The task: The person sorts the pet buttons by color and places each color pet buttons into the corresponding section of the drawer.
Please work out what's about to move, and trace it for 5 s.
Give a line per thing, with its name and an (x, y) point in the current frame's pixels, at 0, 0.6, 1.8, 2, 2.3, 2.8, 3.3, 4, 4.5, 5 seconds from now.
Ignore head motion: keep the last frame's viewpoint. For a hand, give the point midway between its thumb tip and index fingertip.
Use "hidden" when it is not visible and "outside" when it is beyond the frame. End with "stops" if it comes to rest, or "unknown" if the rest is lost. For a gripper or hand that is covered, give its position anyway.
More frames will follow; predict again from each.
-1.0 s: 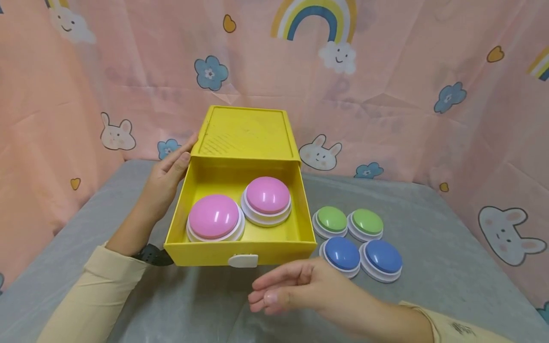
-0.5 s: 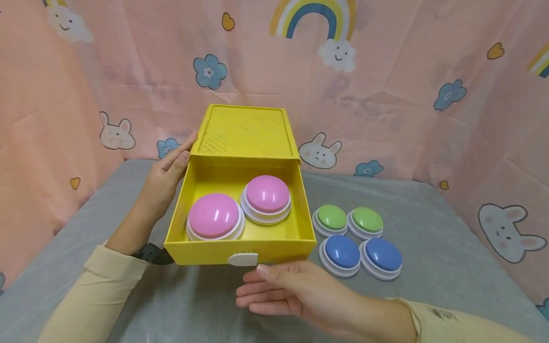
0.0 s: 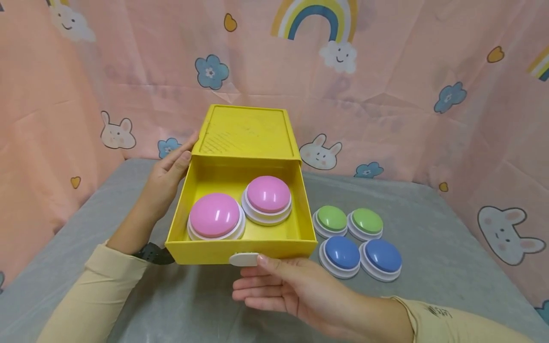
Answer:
yellow drawer with white tab: (244, 227) (244, 226) (243, 217) (243, 216) (243, 213) (244, 206) (244, 197) (244, 188) (245, 185) (245, 178)
right hand: (256, 264) (254, 260) (253, 239) (253, 237) (253, 233) (253, 223) (254, 210) (256, 196) (256, 192) (256, 184)

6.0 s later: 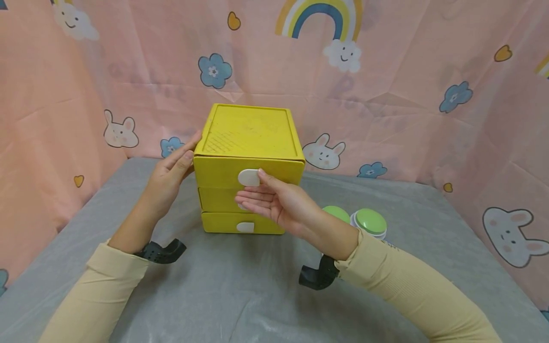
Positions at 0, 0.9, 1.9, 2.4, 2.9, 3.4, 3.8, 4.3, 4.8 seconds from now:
yellow drawer with white tab: (233, 201) (233, 201) (233, 201) (233, 201) (245, 199) (246, 203) (246, 208) (244, 216) (244, 225)
right hand: (259, 178) (260, 176) (259, 198) (257, 210) (259, 204) (259, 204) (257, 216) (255, 235) (254, 253)

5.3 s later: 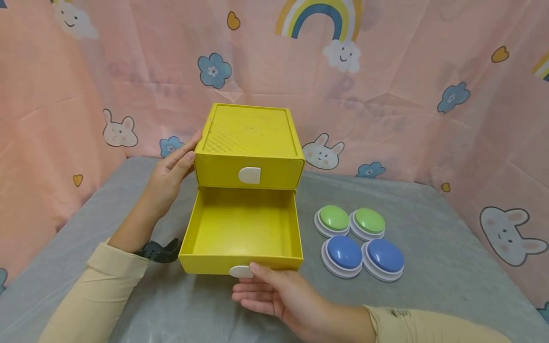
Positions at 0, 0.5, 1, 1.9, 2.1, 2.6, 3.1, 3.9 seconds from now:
yellow drawer with white tab: (243, 232) (243, 240) stops
right hand: (253, 270) (253, 284) (250, 297) (254, 314) (265, 309) (332, 231) (355, 198) (352, 205)

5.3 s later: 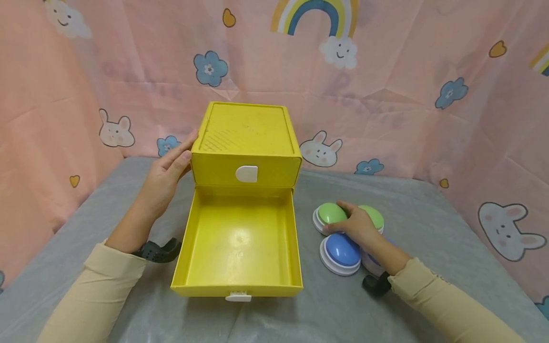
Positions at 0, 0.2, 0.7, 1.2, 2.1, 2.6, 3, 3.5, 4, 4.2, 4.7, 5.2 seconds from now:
green pet button: (330, 217) (330, 217) (329, 210) (329, 210) (304, 214) (278, 219) (259, 227) (239, 239) (226, 247) (221, 249) (217, 255) (216, 258)
right hand: (337, 214) (337, 213) (336, 204) (335, 203) (313, 206) (287, 212) (268, 219) (248, 233) (233, 240) (228, 243) (223, 250) (222, 253)

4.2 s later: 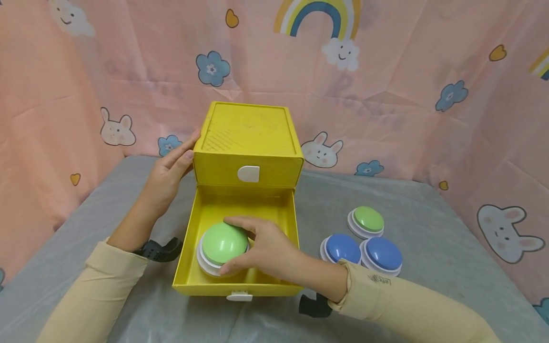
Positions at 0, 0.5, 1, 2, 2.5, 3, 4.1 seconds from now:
right hand: (230, 242) (224, 249) (223, 252) (260, 239) (303, 224) (334, 209) (376, 204)

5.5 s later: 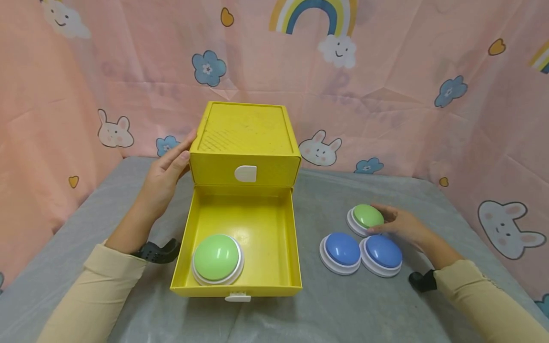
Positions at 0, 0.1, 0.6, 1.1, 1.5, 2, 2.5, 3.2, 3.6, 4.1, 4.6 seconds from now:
green pet button: (365, 219) (365, 219) (358, 208) (333, 211) (320, 213) (305, 212) (292, 212) (272, 212) (263, 215) (257, 219) (256, 219)
right hand: (374, 215) (374, 216) (366, 205) (344, 205) (332, 206) (316, 207) (305, 206) (287, 208) (276, 209) (269, 216) (268, 218)

